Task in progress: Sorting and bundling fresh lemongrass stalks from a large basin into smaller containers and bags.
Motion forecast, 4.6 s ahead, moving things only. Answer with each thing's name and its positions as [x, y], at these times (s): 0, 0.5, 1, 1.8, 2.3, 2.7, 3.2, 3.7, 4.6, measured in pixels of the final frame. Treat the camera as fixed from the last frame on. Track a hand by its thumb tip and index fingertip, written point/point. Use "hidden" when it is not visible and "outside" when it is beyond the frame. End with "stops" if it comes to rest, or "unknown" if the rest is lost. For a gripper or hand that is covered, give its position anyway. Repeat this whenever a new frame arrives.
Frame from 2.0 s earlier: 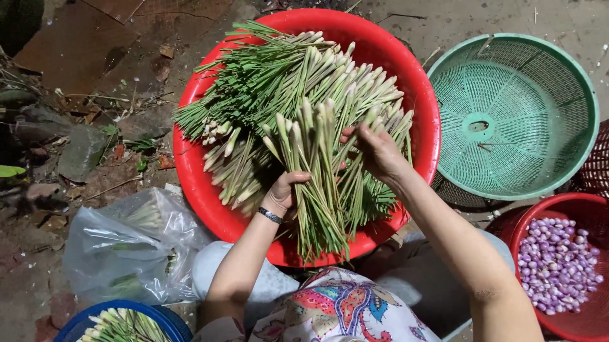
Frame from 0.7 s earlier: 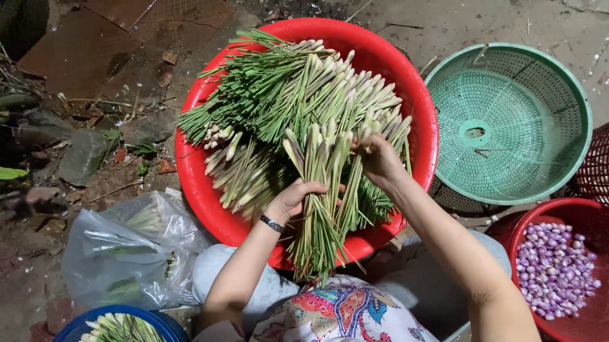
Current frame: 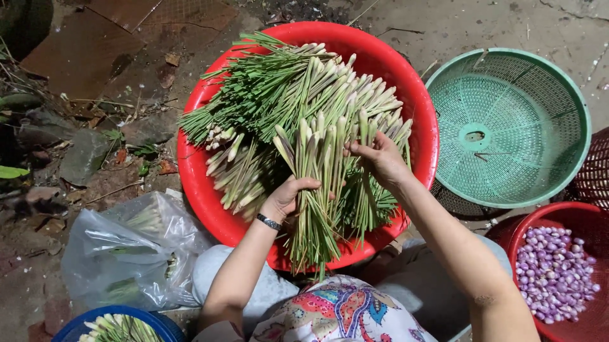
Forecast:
large bunch of lemongrass stalks: [312, 190] [311, 185] [333, 188] [316, 185] [317, 183] [297, 170] [294, 169] [299, 179] [324, 186]
small bunch of lemongrass stalks: [366, 166] outside [505, 158] [377, 165] [361, 166] [411, 103] [383, 135] [405, 125] [375, 158]
left hand: [322, 185]/[327, 176] [316, 183]/[331, 183] [342, 189]/[349, 184] [320, 181]/[323, 166] [327, 179]/[329, 165] [304, 165]/[308, 150] [303, 159]/[310, 141] [313, 171]/[320, 155] [334, 186]/[340, 185]
right hand: [350, 147]/[359, 137] outside unknown

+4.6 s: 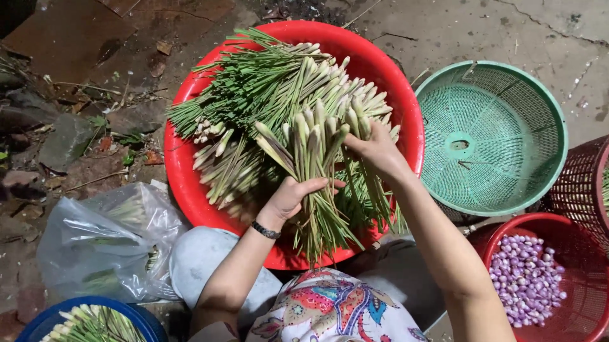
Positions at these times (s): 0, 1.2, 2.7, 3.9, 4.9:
large bunch of lemongrass stalks: [314, 182] [304, 184] [290, 167] [285, 168] [290, 170]
small bunch of lemongrass stalks: [366, 157] [518, 178] [415, 130] [386, 129] [350, 159]
left hand: [325, 183]/[330, 182] [312, 183]/[325, 174] [300, 160]/[301, 155] [297, 153]/[299, 158] [312, 162]/[308, 170]
right hand: [341, 135]/[346, 132] [472, 150]/[474, 133] [420, 87]/[421, 91] [391, 94]/[389, 90] [339, 133]/[344, 127]

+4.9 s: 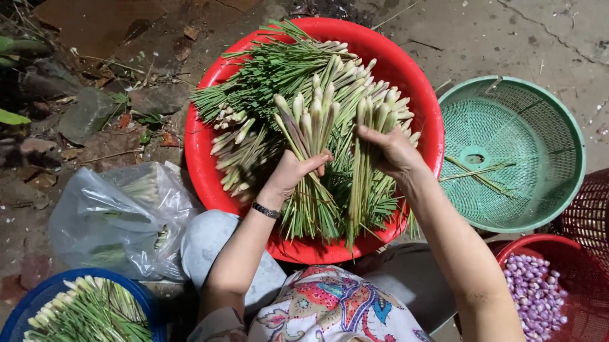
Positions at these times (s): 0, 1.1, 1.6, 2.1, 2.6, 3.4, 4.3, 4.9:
large bunch of lemongrass stalks: [308, 161] [133, 124] [301, 139] [315, 159] [315, 163] [377, 164] [106, 163] [339, 152]
small bunch of lemongrass stalks: [367, 157] [399, 135] [335, 139] [396, 126] [588, 121] [456, 136] [579, 133] [426, 141]
left hand: [331, 155]/[326, 163] [147, 103]/[135, 110] [311, 146]/[302, 152] [331, 154]/[327, 143] [318, 157]/[329, 149] [406, 166]/[398, 165] [99, 94]/[101, 107] [349, 146]/[353, 139]
right hand: [360, 129]/[364, 124] [392, 108]/[397, 102] [296, 149]/[325, 115] [376, 106]/[388, 97] [581, 106]/[585, 98] [432, 115]/[443, 106] [508, 124]/[511, 120] [389, 126]/[412, 112]

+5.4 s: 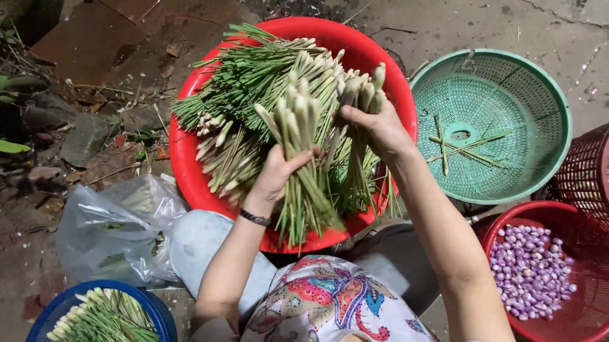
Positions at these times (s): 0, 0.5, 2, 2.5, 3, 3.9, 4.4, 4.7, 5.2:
large bunch of lemongrass stalks: [300, 160] [283, 158] [316, 180] [321, 178] [343, 183] [344, 165] [326, 189] [320, 188] [310, 197]
small bunch of lemongrass stalks: [360, 128] [356, 137] [327, 174] hidden hidden hidden hidden hidden hidden
left hand: [314, 150]/[309, 139] [303, 149]/[298, 152] [329, 169]/[289, 122] [337, 191]/[336, 175] [354, 193]/[357, 182] [349, 187]/[318, 124] [349, 202]/[347, 194] [347, 204]/[331, 195] [325, 203]/[325, 199]
right hand: [337, 106]/[350, 97] [339, 108]/[347, 104] [326, 138]/[325, 136] [316, 140]/[342, 99] [449, 72]/[434, 72] [334, 148]/[337, 136] [338, 151]/[348, 127] [357, 140]/[368, 120] [411, 110]/[407, 102]

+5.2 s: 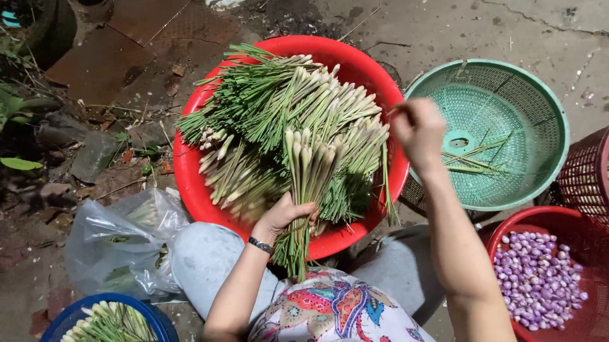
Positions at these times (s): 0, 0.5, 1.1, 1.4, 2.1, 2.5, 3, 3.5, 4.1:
large bunch of lemongrass stalks: [304, 199] [305, 201] [306, 203] [304, 201] [295, 188] [293, 183] [297, 195] [283, 193] [304, 187]
left hand: [318, 205]/[318, 201] [319, 205]/[324, 206] [311, 207]/[323, 198] [310, 205]/[323, 198] [315, 203]/[311, 198] [316, 196]/[310, 200] [317, 211]/[323, 213] [300, 199]/[304, 195] [327, 201]/[322, 196]
right hand: [397, 114]/[392, 106] [338, 152]/[334, 149] [337, 158]/[334, 138] [340, 147]/[339, 140] [335, 111]/[329, 94] [312, 156]/[323, 141] [320, 154]/[328, 139] [417, 72]/[409, 62] [333, 124]/[330, 120]

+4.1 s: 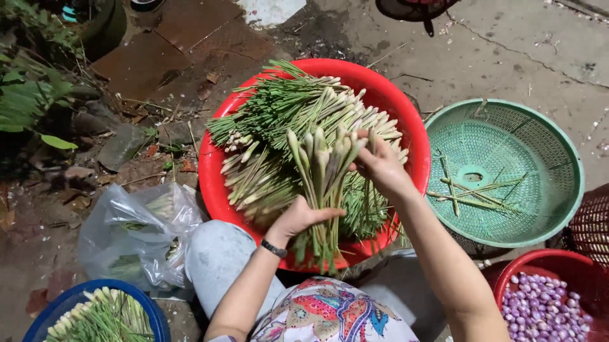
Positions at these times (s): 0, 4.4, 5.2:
large bunch of lemongrass stalks: [322, 195] hidden [156, 261]
right hand: [358, 138]/[354, 134] outside/[601, 47] unknown

